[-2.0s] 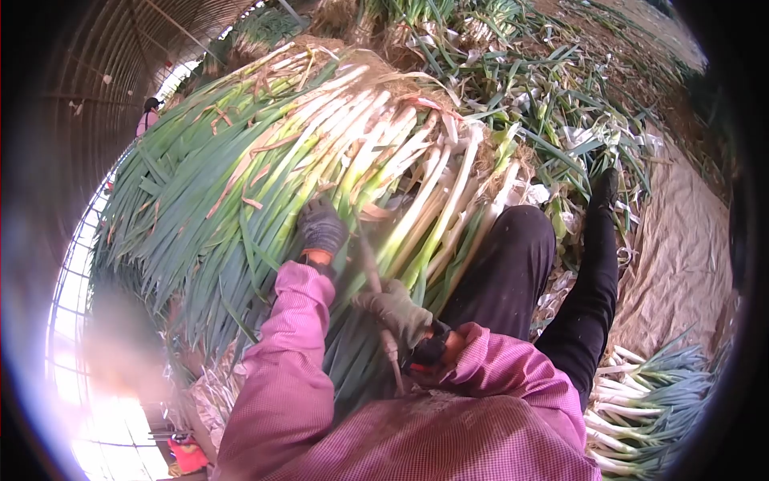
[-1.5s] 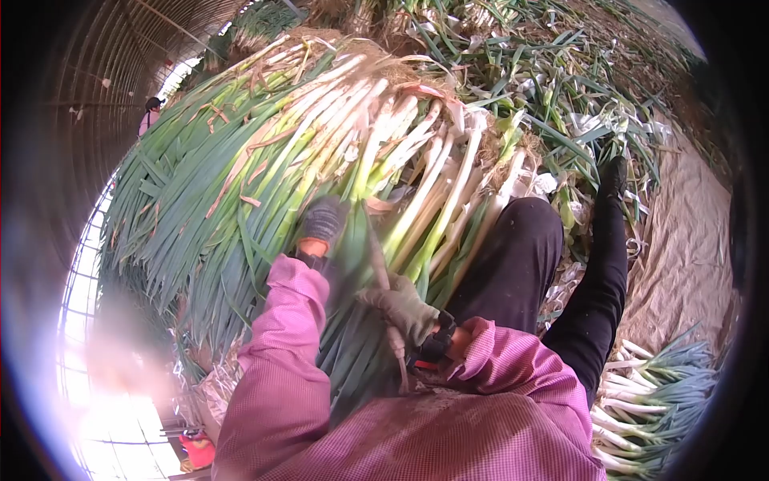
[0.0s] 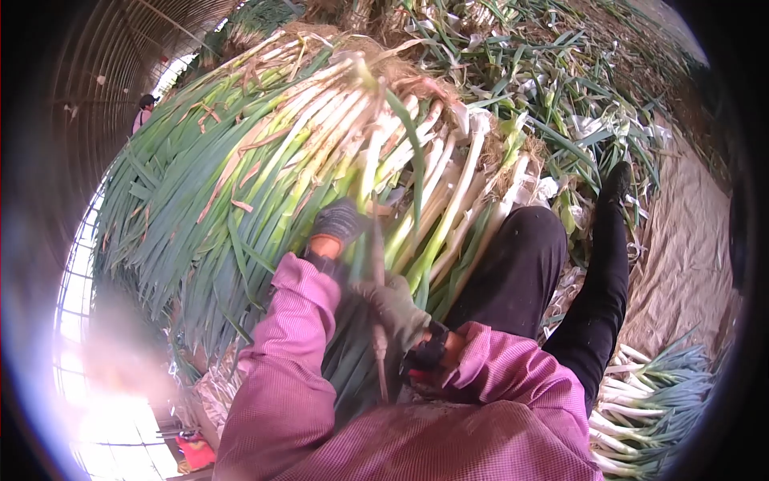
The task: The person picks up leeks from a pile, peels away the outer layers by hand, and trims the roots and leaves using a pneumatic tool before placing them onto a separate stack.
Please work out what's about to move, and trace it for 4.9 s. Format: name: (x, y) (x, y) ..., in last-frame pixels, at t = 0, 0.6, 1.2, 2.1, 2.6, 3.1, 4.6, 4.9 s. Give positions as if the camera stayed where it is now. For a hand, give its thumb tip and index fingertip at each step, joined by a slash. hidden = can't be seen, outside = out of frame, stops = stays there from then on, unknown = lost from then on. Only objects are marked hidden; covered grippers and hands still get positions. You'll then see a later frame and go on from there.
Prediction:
pneumatic air gun with hose: (377, 272) (386, 246) (389, 213) (381, 246) (378, 241) (385, 208) (410, 245) (468, 252)
long leek with thick white stalk: (361, 210) (351, 259) (342, 278) (337, 273) (336, 274) (342, 271) (370, 322) (413, 284)
left hand: (367, 217)/(352, 210) (353, 276)/(339, 259) (356, 290)/(347, 269) (343, 276)/(351, 281) (339, 280)/(353, 285) (334, 277)/(354, 285) (363, 325)/(355, 310) (417, 289)/(406, 282)
right hand: (353, 280)/(360, 284) (366, 259)/(366, 260) (365, 217)/(385, 195) (354, 270)/(360, 261) (356, 249)/(363, 248) (359, 220)/(367, 213) (389, 257)/(389, 263) (439, 259)/(441, 267)

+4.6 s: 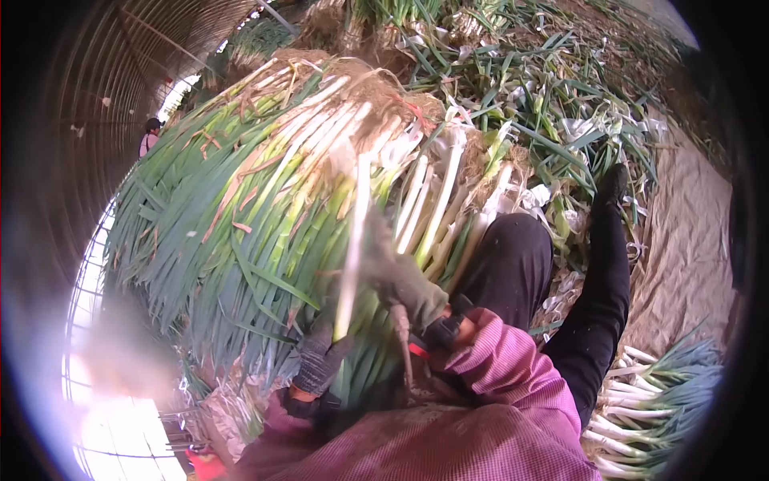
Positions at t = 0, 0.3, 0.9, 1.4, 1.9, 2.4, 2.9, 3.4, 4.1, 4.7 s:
pneumatic air gun with hose: (387, 259) (434, 263) (372, 262) (391, 263) (371, 299) (387, 299) (392, 265) (390, 244) (391, 232) (394, 246)
long leek with thick white stalk: (341, 327) (379, 293) (406, 271) stops
slender leek with white stalk: hidden hidden (354, 208) (360, 232) (361, 235) (373, 237) (374, 234) (355, 256) (350, 261) (354, 263)
left hand: (351, 334)/(344, 320) (400, 300)/(391, 294) (361, 228)/(353, 211) (354, 239)/(348, 231) (357, 243)/(348, 226) (371, 242)/(370, 233) (371, 253)/(372, 243) (349, 281)/(348, 263) (340, 271)/(347, 271) (348, 276)/(348, 271)
right hand: (367, 270)/(369, 275) (407, 270)/(410, 278) (351, 267)/(352, 277) (369, 269)/(368, 274) (350, 305)/(358, 318) (357, 310)/(362, 311) (368, 272)/(372, 272) (368, 241)/(374, 247) (370, 237)/(375, 248) (372, 252)/(376, 262)

